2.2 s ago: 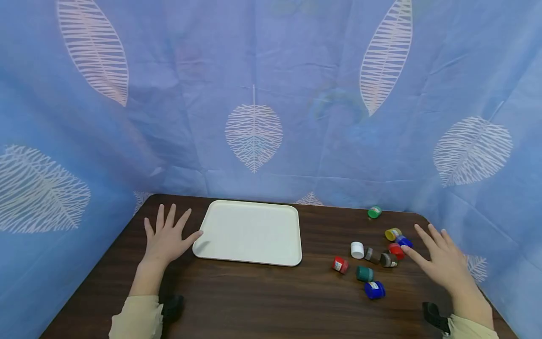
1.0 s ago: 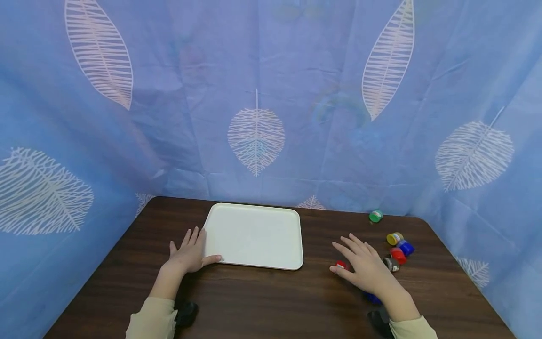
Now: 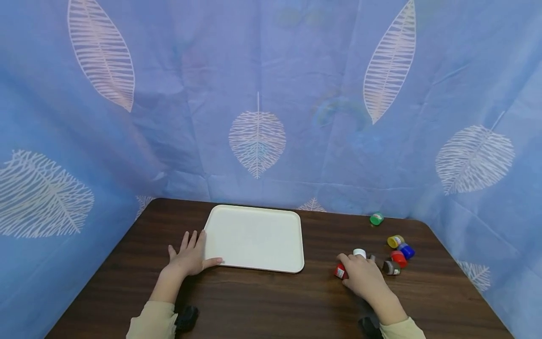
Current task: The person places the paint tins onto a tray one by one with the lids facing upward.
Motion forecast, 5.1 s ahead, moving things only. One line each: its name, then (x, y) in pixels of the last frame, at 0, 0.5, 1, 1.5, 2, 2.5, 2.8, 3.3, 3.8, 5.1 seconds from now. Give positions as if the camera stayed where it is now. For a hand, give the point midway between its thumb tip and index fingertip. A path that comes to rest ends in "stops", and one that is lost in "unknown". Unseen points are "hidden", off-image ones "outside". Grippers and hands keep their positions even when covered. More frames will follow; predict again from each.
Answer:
small paint jar with red lid: (341, 271) (338, 263) (309, 250) (269, 241) (246, 227) (232, 214) (232, 210) (226, 212) stops
right hand: (346, 272) (339, 264) (312, 251) (274, 240) (250, 225) (236, 213) (236, 209) (231, 211) (227, 212) (241, 212)

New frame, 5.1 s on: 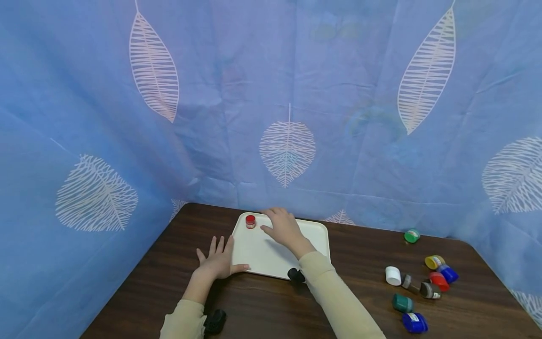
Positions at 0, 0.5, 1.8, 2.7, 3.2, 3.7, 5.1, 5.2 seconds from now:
small white paint jar: (393, 276) (393, 276) (393, 276) (393, 276) (393, 276) (389, 276) (354, 251) (350, 250)
right hand: (268, 220) (287, 228) (335, 239) (386, 244) (398, 259) (392, 268) (356, 251) (352, 250)

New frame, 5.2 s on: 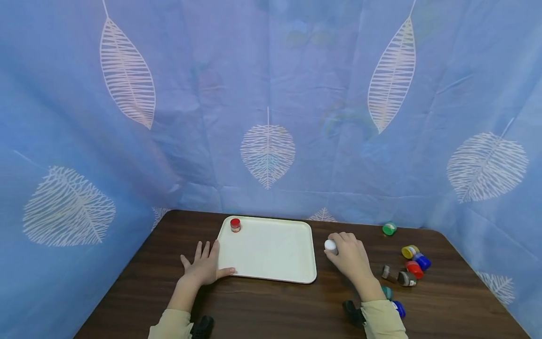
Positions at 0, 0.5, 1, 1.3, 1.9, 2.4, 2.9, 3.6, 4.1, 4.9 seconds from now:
small white paint jar: (331, 246) (310, 235) (287, 223) (277, 219) (262, 221) (259, 225) stops
right hand: (334, 246) (313, 235) (290, 223) (279, 219) (265, 221) (263, 224) (264, 222) (273, 220) (282, 233) (312, 253)

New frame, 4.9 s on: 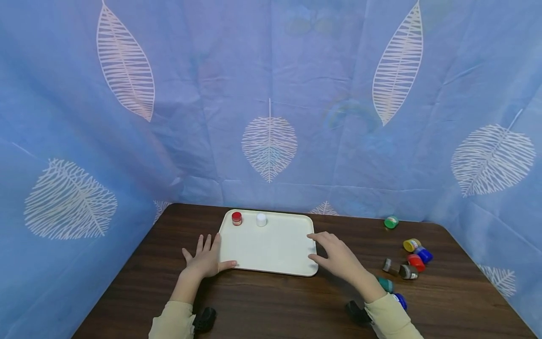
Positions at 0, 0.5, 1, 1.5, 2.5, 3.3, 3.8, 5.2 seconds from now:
small dark blue paint jar: (401, 301) (401, 301) (401, 301) (401, 301) (395, 302) (391, 300) (394, 297) (334, 260)
right hand: (314, 247) (336, 256) (362, 266) (381, 274) (404, 296) (401, 297) (397, 294) (338, 260)

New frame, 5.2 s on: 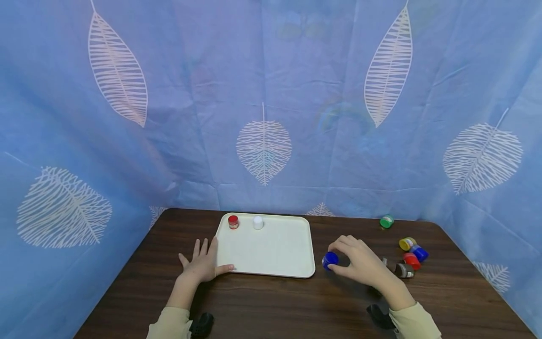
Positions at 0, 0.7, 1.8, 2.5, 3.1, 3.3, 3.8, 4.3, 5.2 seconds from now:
small dark blue paint jar: (330, 261) (308, 240) (285, 224) stops
right hand: (335, 260) (312, 240) (290, 224) (287, 223) (289, 221) (289, 221) (290, 218) (295, 218) (322, 236)

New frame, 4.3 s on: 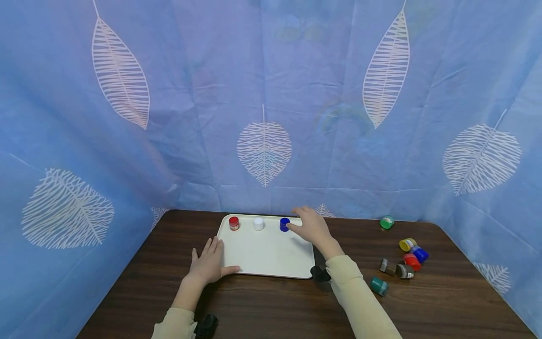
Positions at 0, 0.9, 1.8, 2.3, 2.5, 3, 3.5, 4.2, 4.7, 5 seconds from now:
small dark green paint jar: (379, 286) (379, 286) (379, 286) (379, 286) (379, 286) (379, 285) (376, 283) (355, 271) (331, 261) (319, 257)
right hand: (295, 219) (322, 237) (366, 265) (374, 277) (377, 285) (385, 290) (383, 289) (360, 271) (335, 262) (322, 256)

